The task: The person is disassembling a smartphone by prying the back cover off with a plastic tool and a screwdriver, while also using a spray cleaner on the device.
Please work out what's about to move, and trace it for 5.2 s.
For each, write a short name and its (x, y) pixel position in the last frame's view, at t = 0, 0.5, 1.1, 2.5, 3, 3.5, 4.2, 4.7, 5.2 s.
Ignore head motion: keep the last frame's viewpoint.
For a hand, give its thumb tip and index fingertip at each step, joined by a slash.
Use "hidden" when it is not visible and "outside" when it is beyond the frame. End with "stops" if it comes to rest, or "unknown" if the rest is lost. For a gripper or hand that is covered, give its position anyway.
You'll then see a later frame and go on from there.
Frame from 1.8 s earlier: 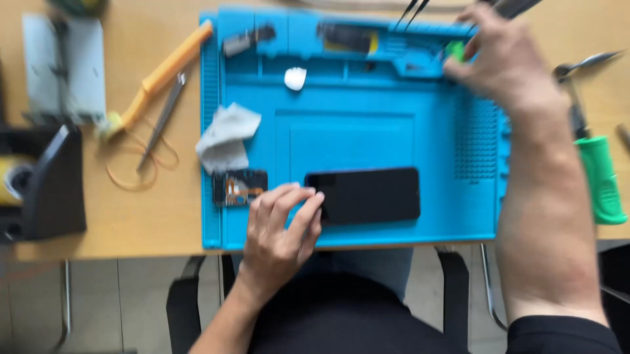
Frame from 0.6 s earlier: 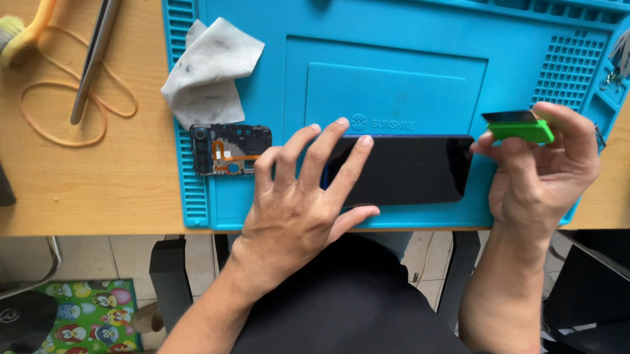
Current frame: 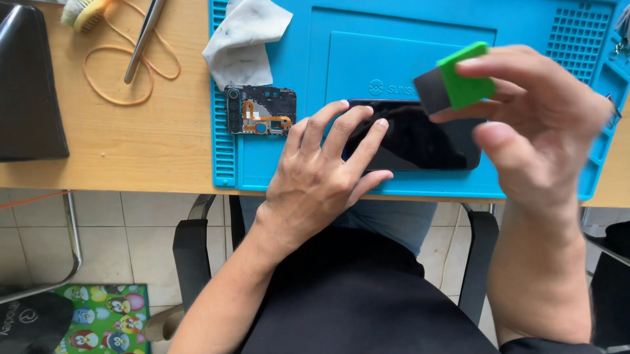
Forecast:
black smartphone with blue frame: (409, 135) (406, 136) (406, 136) (403, 137) (416, 138) (423, 139) (424, 137) (420, 135) (448, 139)
green pry tool with metal blade: (456, 81) (390, 88) (394, 93) (394, 95) (402, 93) (420, 98) (422, 96) (414, 87) (404, 90)
left hand: (392, 170)/(382, 124) (390, 166)/(377, 126) (390, 167)/(377, 125) (392, 165)/(377, 133) (393, 135)/(392, 79) (385, 92)/(428, 80) (391, 90)/(429, 77) (389, 96)/(425, 55) (377, 112)/(410, 88)
right hand: (477, 121)/(470, 65) (386, 88)/(378, 74) (391, 92)/(386, 82) (388, 93)/(388, 92) (401, 105)/(390, 60) (407, 172)/(428, 127) (397, 173)/(414, 129) (447, 138)/(472, 78) unknown

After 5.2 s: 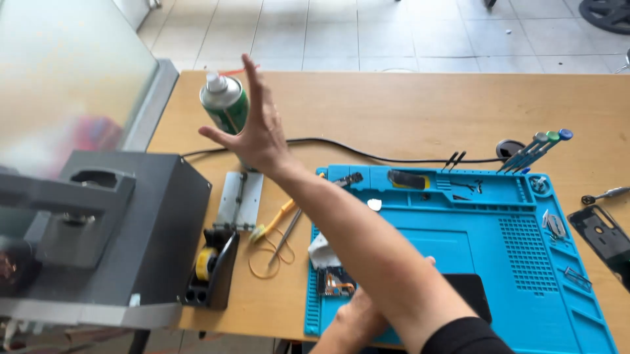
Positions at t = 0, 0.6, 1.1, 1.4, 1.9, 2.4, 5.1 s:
black smartphone with blue frame: (461, 297) (442, 300) (443, 298) (444, 298) (446, 298) (446, 298) (420, 291)
green spray can with red straw: (228, 112) (436, 176) outside outside outside outside (275, 180)
left hand: (406, 279)/(423, 264) (412, 277)/(434, 256) (402, 274)/(430, 253) (402, 276)/(429, 256) (403, 275)/(431, 254) (402, 276)/(430, 257) (402, 298)/(382, 256)
right hand: (199, 134)/(247, 59) (441, 208)/(495, 76) outside outside/(422, 338) outside/(421, 327) outside/(413, 328) (362, 200)/(356, 172)

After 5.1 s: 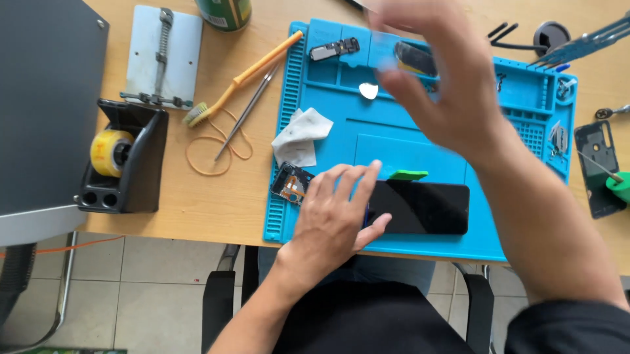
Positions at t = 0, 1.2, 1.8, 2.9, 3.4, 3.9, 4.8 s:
green pry tool with metal blade: (408, 176) (417, 167) (419, 177) (416, 170) (410, 176) (405, 178) (406, 171)
left hand: (388, 213)/(376, 163) (391, 235)/(376, 175) stops
right hand: (384, 75)/(380, 20) (412, 173)/(409, 168) (417, 181)/(417, 174) (409, 173)/(410, 171) (405, 178)/(406, 174) (401, 179)/(404, 177) (399, 173)/(402, 171)

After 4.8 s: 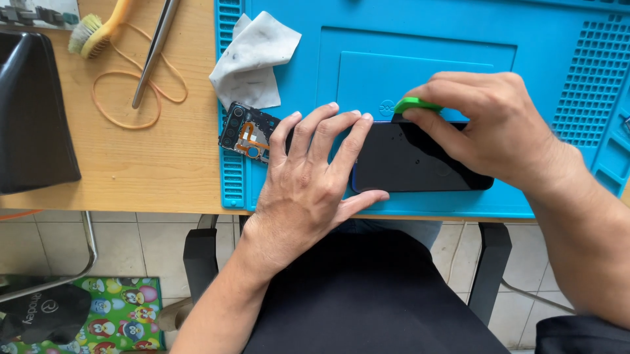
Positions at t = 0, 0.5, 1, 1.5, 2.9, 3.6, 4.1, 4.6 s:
green pry tool with metal blade: (413, 108) (419, 104) (406, 115) (402, 121) (404, 118) (404, 107) (404, 104) (405, 110)
right hand: (403, 111)/(408, 108) (406, 111)/(411, 108) (399, 119)/(403, 112) (395, 121)/(396, 117) (403, 125)/(393, 116) (398, 110)/(399, 109) (398, 108)/(405, 109) (396, 114)/(403, 116)

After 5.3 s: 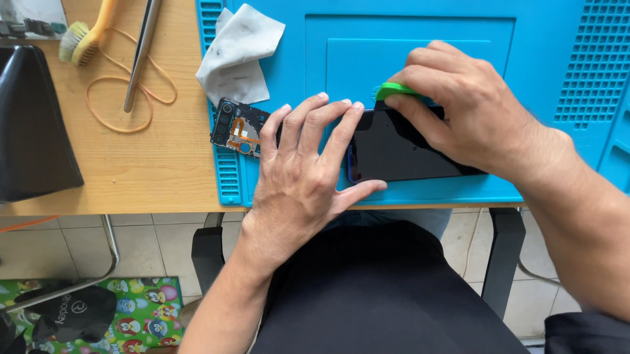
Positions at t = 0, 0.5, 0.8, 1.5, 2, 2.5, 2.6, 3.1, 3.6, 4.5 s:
black smartphone with blue frame: (420, 144) (419, 144) (420, 142) (417, 144) (418, 144) (418, 145) (418, 143) (424, 146) (429, 152) (430, 158)
green pry tool with metal blade: (396, 92) (396, 94) (396, 93) (393, 96) (393, 95) (392, 97) (392, 92) (396, 88) (412, 98) (414, 100)
left hand: (387, 183)/(356, 108) (387, 182)/(356, 109) (386, 182)/(356, 108) (386, 184)/(355, 108) (387, 181)/(357, 107) (387, 182)/(356, 108) (387, 182)/(355, 108) (384, 184)/(355, 108) (381, 186)/(389, 133) (383, 187)/(384, 148)
right hand: (389, 94)/(397, 96) (389, 97)/(396, 96) (388, 97)/(395, 98) (386, 96)/(393, 95) (387, 95)/(394, 96) (386, 99)/(394, 98) (387, 94)/(394, 94) (385, 99)/(419, 99) (399, 112)/(425, 111) (400, 113)/(419, 116)

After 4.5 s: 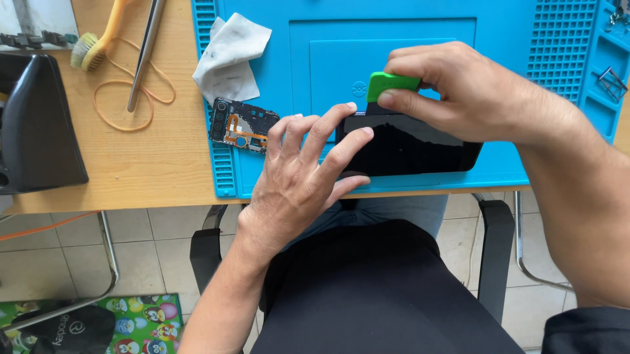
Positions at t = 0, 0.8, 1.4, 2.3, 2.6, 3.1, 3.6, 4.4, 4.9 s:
green pry tool with metal blade: (390, 89) (387, 86) (380, 89) (373, 94) (372, 94) (377, 90) (399, 118) stops
left hand: (370, 175)/(365, 133) (369, 176)/(361, 130) (369, 175)/(356, 126) (372, 175)/(343, 101) (372, 176)/(341, 101) (372, 176)/(339, 102) (374, 168)/(358, 123) (374, 164)/(360, 131) (376, 166)/(361, 129)
right hand: (378, 101)/(397, 105) (377, 96)/(419, 97) (370, 100)/(379, 97) (372, 99)/(384, 93) (376, 99)/(387, 93) (373, 100)/(399, 96) (397, 129)/(412, 124) (396, 132)/(418, 128) (396, 131)/(410, 129)

